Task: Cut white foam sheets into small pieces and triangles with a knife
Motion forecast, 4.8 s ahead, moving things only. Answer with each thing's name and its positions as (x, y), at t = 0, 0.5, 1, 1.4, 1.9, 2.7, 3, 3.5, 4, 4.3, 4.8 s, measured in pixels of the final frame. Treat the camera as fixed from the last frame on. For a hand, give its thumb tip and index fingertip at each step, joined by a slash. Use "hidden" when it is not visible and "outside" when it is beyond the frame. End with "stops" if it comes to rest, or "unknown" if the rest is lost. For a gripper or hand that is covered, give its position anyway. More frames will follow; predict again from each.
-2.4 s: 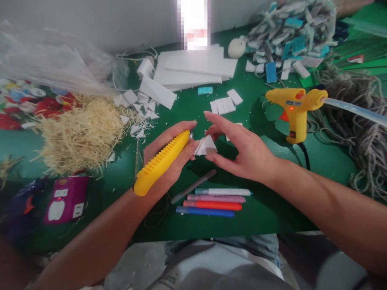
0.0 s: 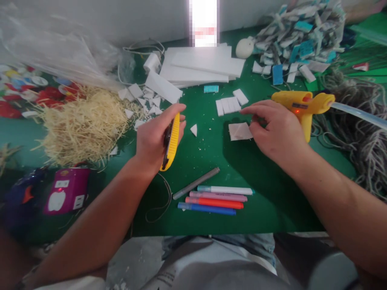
yellow utility knife: (172, 141) (173, 144) (176, 147) (177, 147) (177, 147) (178, 148) (177, 149) (161, 150) (172, 152) (177, 153) (181, 154)
pointed white foam piece: (240, 130) (239, 129) (229, 134) (228, 134) (227, 134) (233, 128) (246, 123) hidden hidden hidden hidden
rectangular white foam piece: (240, 133) (239, 131) (228, 136) (227, 135) (227, 134) (226, 133) (226, 133) (219, 137) (216, 139) stops
left hand: (184, 124)/(187, 111) (186, 126)/(189, 114) (189, 130)/(194, 117) (189, 131)/(195, 117) (189, 131)/(195, 116) (190, 131)/(195, 116) (190, 132)/(195, 117) (190, 129)/(190, 115) unknown
right hand: (250, 123)/(235, 117) (243, 137)/(226, 121) (232, 138)/(223, 123) (231, 138)/(222, 124) (230, 139)/(221, 125) (232, 133)/(225, 114) (244, 127)/(236, 116) (225, 141)/(216, 132) (220, 143)/(213, 132) (219, 142)/(215, 138) (218, 143)/(214, 139)

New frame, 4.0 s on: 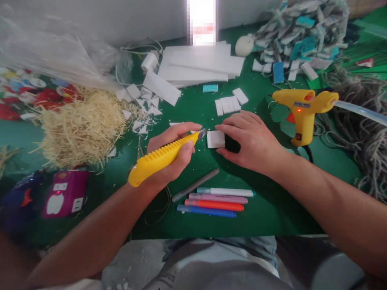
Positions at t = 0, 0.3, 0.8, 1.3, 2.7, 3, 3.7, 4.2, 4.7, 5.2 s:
yellow utility knife: (170, 154) (176, 155) (180, 156) (181, 158) (171, 167) (165, 172) (170, 170) (180, 168) (180, 167) (177, 172)
right hand: (220, 144)/(212, 133) (219, 142)/(215, 139) (218, 144)/(214, 140) (218, 144)/(215, 138) (218, 143)/(213, 140) (219, 144)/(213, 139) (219, 148)/(204, 132) (218, 146)/(208, 142) stops

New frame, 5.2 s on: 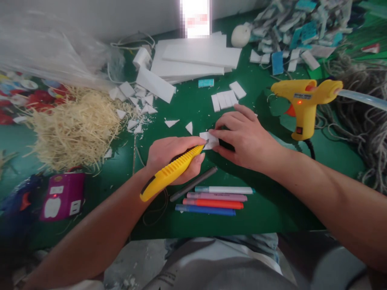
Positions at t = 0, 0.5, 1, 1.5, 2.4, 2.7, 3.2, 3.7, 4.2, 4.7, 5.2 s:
yellow utility knife: (172, 172) (164, 177) (157, 182) (159, 175) (175, 165) (176, 166) (176, 167) (174, 172) (168, 181) (162, 186) (174, 169)
left hand: (200, 150)/(205, 144) (194, 153)/(202, 150) (191, 156)/(200, 155) (189, 152)/(199, 145) (203, 149)/(207, 141) (203, 149)/(208, 142) (201, 150)/(210, 145) (201, 153)/(209, 147) (197, 157)/(205, 153) (195, 160)/(203, 158) (208, 156)/(207, 142)
right hand: (215, 143)/(207, 138) (216, 144)/(207, 140) (217, 144)/(207, 139) (217, 150)/(203, 130) (221, 146)/(201, 133) stops

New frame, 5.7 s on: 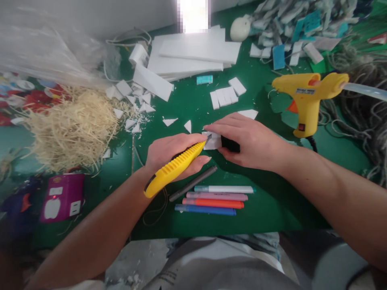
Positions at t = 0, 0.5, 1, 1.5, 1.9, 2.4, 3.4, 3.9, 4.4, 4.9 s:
right hand: (221, 145)/(201, 133) (220, 144)/(201, 134) (219, 144)/(201, 134) (219, 144)/(201, 134) (219, 143)/(201, 135) (219, 144)/(202, 133) (225, 143)/(207, 140) (222, 141)/(207, 134) (218, 143)/(209, 133) (218, 141)/(211, 138)

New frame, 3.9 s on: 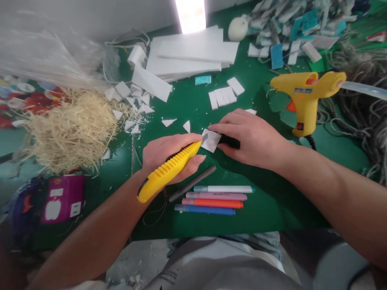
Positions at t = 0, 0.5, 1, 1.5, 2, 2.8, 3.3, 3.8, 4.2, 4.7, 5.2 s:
yellow utility knife: (170, 169) (170, 169) (172, 167) (174, 167) (175, 169) (175, 172) (173, 174) (170, 178) (166, 182) (164, 185) (159, 187)
left hand: (199, 152)/(201, 138) (201, 152)/(203, 138) (201, 151)/(202, 137) (202, 152)/(203, 138) (204, 151)/(208, 142) (204, 152)/(207, 144) (200, 153)/(205, 146) (195, 155)/(205, 150) (194, 158)/(203, 153) stops

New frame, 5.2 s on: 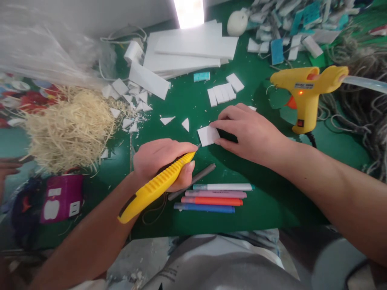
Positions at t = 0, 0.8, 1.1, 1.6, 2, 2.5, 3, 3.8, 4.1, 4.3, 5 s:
yellow utility knife: (157, 185) (165, 171) (162, 175) (167, 165) (173, 163) (175, 162) (177, 163) (181, 163) (178, 156) (177, 155) (175, 163)
left hand: (192, 158)/(199, 151) (202, 154)/(201, 138) (197, 157)/(198, 140) (198, 147)/(196, 135) (208, 148)/(203, 134) (209, 153)/(207, 136) (210, 151)/(206, 136) (210, 143)/(210, 136) (213, 138)/(208, 131) (210, 138)/(210, 130) (207, 140)/(211, 138)
right hand: (218, 136)/(210, 133) (220, 139)/(211, 136) (213, 144)/(210, 134) (220, 140)/(201, 108) (219, 141)/(201, 112) (218, 140)/(202, 114) (218, 139)/(202, 115) (216, 139)/(211, 137) stops

